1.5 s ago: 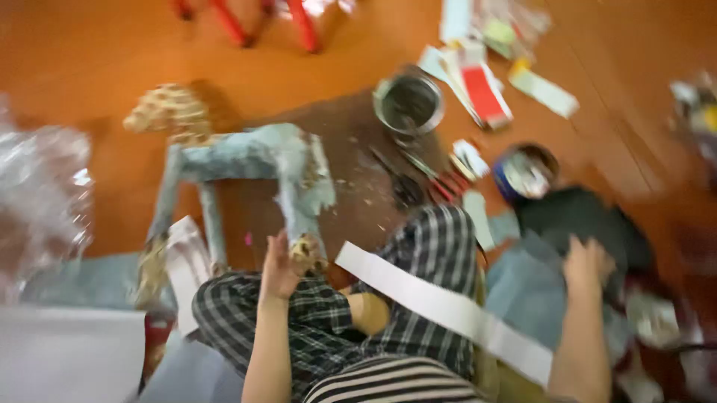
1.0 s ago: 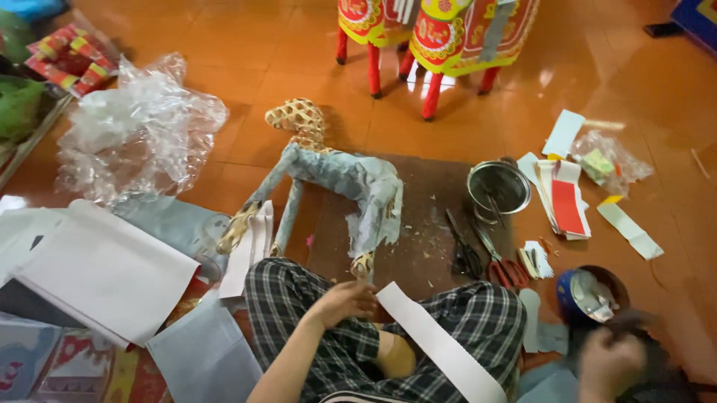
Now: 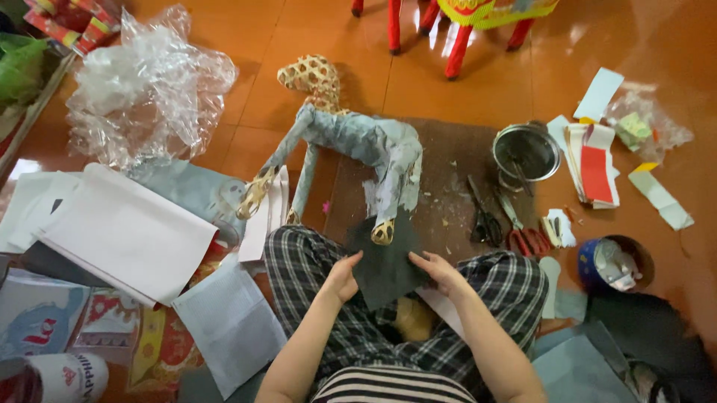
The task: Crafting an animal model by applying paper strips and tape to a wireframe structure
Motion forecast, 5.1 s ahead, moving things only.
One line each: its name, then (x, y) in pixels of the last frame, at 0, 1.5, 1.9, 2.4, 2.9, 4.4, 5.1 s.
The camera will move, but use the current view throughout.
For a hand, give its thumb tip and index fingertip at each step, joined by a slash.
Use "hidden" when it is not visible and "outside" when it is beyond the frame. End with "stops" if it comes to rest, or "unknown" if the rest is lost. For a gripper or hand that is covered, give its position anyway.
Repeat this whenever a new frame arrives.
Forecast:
paper-covered woven animal model: (358, 137) (358, 137) (358, 137) (358, 137) (359, 146) (355, 150) (357, 158)
black paper sheet: (384, 266) (371, 253) (384, 262) (389, 261) (391, 243) (391, 251) (388, 263)
red paper strip with white back: (443, 308) (443, 308) (443, 308) (443, 308) (443, 308) (443, 308) (446, 326)
left hand: (364, 250)/(367, 248) (381, 257)/(362, 252) (391, 252)/(374, 239) (410, 252)/(376, 218) (411, 235)/(382, 204) (406, 231)/(389, 219) (400, 235)/(395, 241)
right hand: (401, 249)/(418, 250) (394, 249)/(397, 249) (392, 253)/(397, 253) (392, 252)/(397, 256) (402, 261)/(401, 260) (428, 274)/(428, 258) (441, 294)/(446, 299)

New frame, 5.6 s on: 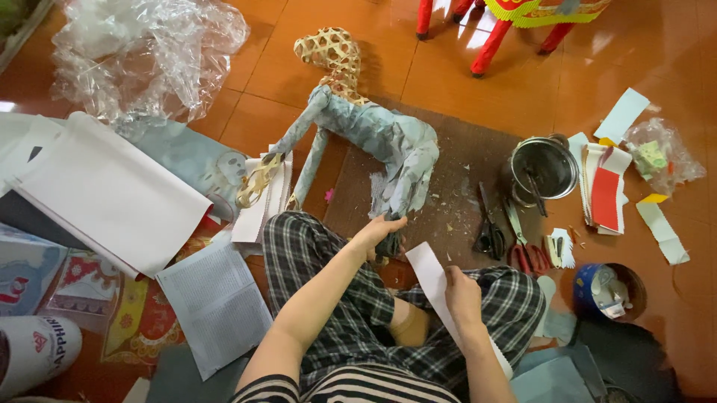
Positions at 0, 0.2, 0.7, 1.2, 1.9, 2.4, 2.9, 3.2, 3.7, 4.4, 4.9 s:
paper-covered woven animal model: (373, 129) (373, 128) (374, 125) (372, 130) (380, 126) (392, 132) (390, 125) (379, 129) (384, 135) (391, 152) (391, 152)
black paper sheet: (388, 241) (388, 241) (386, 236) (387, 238) (387, 244) (379, 264) (388, 260) (390, 254) (388, 250) (384, 263) (384, 263)
red paper strip with white back: (439, 293) (437, 297) (437, 297) (468, 323) (454, 254) (550, 239) (527, 222) (513, 220) (469, 247) (444, 241) (453, 256)
long white serrated paper strip: (459, 325) (470, 306) stops
left hand: (405, 216)/(400, 222) (405, 216)/(398, 220) (402, 214)/(402, 217) (404, 216)/(393, 216) (407, 220)/(400, 219) (399, 234)/(401, 237) (409, 228)/(402, 223) (407, 222)/(395, 225) (383, 201)/(400, 216) (377, 224)/(374, 226) (376, 236)/(374, 242)
right hand: (448, 274)/(446, 271) (428, 273)/(421, 262) outside/(468, 370) (407, 280)/(428, 273) (447, 263)/(448, 253) (558, 177)/(556, 173) (506, 175)/(516, 180) (522, 173)/(518, 166) (401, 241)/(397, 223) (418, 256)/(382, 272) (417, 256)/(425, 253)

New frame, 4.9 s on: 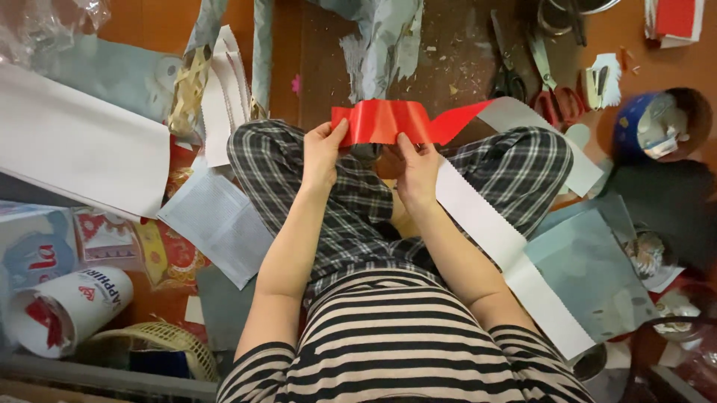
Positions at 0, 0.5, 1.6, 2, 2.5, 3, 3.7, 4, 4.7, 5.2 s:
paper-covered woven animal model: (336, 4) hidden outside outside outside outside outside outside (329, 5) outside
black paper sheet: (365, 151) (365, 151) (381, 135) (377, 134) (375, 153) (373, 170) (375, 182) stops
red paper strip with white back: (443, 125) (450, 119) (450, 115) (361, 81) (460, 51) (479, 128) (399, 139) (369, 36) (471, 121) (396, 122)
left hand: (346, 120)/(347, 126) (393, 151)/(352, 105) (375, 103)/(370, 84) (344, 75)/(300, 35) (413, 81)/(409, 52) (406, 144)/(372, 108) (380, 136)/(331, 99) (398, 55)/(415, 49) (398, 133)/(369, 105) (405, 135)/(379, 96)
right hand: (399, 134)/(411, 124) (401, 136)/(410, 127) (358, 78)/(362, 88) (368, 71)/(369, 91) (413, 93)/(415, 92) (565, 117)/(544, 144) (380, 103)/(366, 120) (387, 117)/(384, 112) (563, 123)/(563, 130) (366, 94)/(377, 111)

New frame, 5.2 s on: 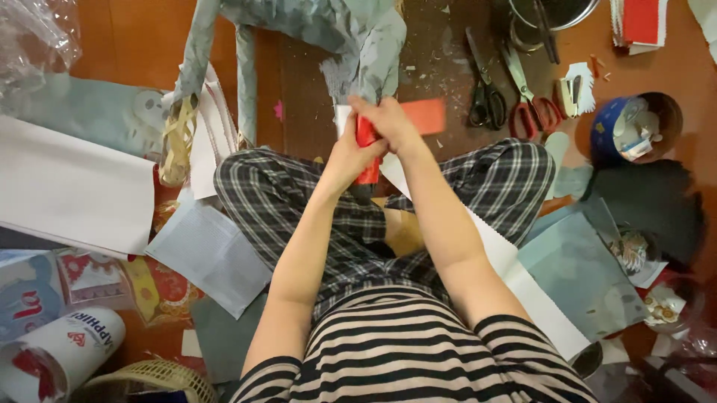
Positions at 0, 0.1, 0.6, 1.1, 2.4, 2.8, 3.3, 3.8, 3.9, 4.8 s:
paper-covered woven animal model: (300, 17) (303, 14) (296, 19) (295, 15) outside outside outside outside outside (399, 3)
black paper sheet: (362, 191) (362, 192) (358, 192) (355, 192) (369, 193) (369, 195) (367, 188) (366, 192) (367, 191) (477, 124)
red paper strip with white back: (381, 129) (362, 132) (365, 108) (370, 124) (376, 121) (388, 87) (377, 83) (376, 90) (377, 90) (489, 62)
left hand: (390, 142)/(362, 104) (382, 141)/(354, 102) (408, 95)/(414, 46) (383, 129)/(352, 94) (383, 91)/(367, 63) (386, 96)/(380, 60) (383, 113)/(354, 83) (385, 117)/(344, 89) (383, 114)/(345, 90) (252, 148)/(250, 125)
right hand: (350, 104)/(362, 118) (355, 87)/(350, 106) (360, 126)/(375, 102) (389, 126)/(389, 126) (403, 76)/(408, 58) (408, 59)/(404, 55) (398, 44)/(423, 20) (407, 22)/(427, 7) (406, 21)/(422, 8) (442, 124)/(457, 95)

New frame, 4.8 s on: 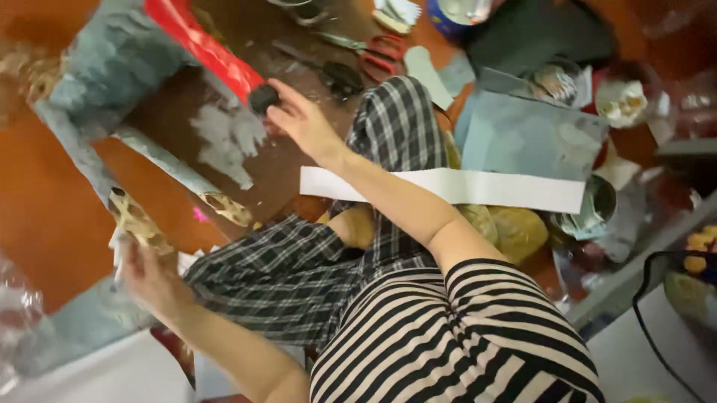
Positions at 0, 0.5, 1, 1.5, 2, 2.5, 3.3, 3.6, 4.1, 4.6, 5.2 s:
paper-covered woven animal model: (118, 62) (132, 80) stops
black paper sheet: (263, 98) (284, 52) stops
red paper strip with white back: (207, 50) (230, 32) stops
black paper sheet: hidden hidden hidden (552, 41) (318, 131) (293, 172) (254, 164) (243, 166) (267, 153) (266, 170) (269, 160)
black paper sheet: hidden hidden hidden hidden hidden hidden (299, 151) (298, 151) (428, 43) (471, 20) (471, 20)
left hand: (147, 249)/(131, 233) (240, 255)/(229, 240) (234, 253)/(226, 242) (237, 250)/(229, 237) (304, 200)/(303, 170) (288, 181)/(286, 174) (285, 170)/(283, 155) (284, 169)/(284, 161) (261, 195)/(259, 189) (261, 194)/(257, 187) (281, 193)/(281, 193)
right hand: (271, 113)/(269, 81) (478, 53)/(477, 58) (484, 48)/(482, 49) (509, 47)/(506, 55) (331, 188)/(339, 189) (337, 111)/(324, 93) (294, 186)/(284, 146) (290, 192)/(283, 150) (458, 62)/(456, 62) (339, 137)/(336, 143) (322, 145)/(320, 140)

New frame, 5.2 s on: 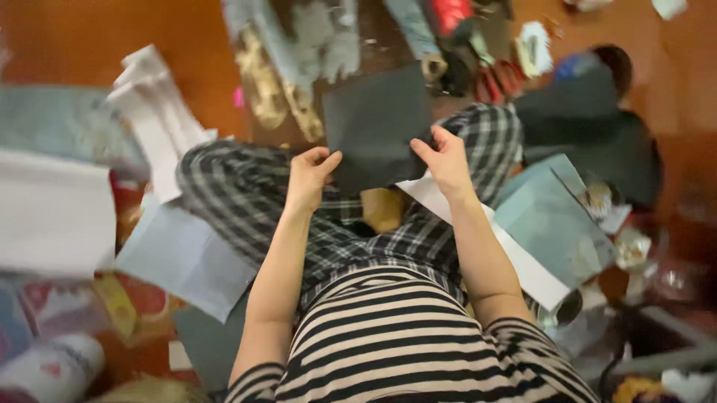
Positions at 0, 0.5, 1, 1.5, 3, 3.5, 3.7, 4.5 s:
black paper sheet: (376, 129) (694, 171) (674, 146) stops
black paper sheet: (566, 110) (566, 110) (568, 112) (369, 102) (356, 78) (312, 116) (305, 109) (294, 84)
left hand: (340, 155)/(338, 154) (335, 151)/(341, 147) (352, 162)/(360, 161) (357, 129)/(372, 134) (329, 129)/(311, 126) (284, 115)/(300, 111) (274, 112)/(295, 107) (307, 92)/(282, 87)
right hand: (411, 141)/(413, 135) (664, 197)/(707, 211) (618, 98)/(622, 90) (391, 128)/(390, 113) (398, 87)/(390, 61) (357, 97)/(372, 71) (350, 97)/(355, 53) (292, 57)/(303, 61)

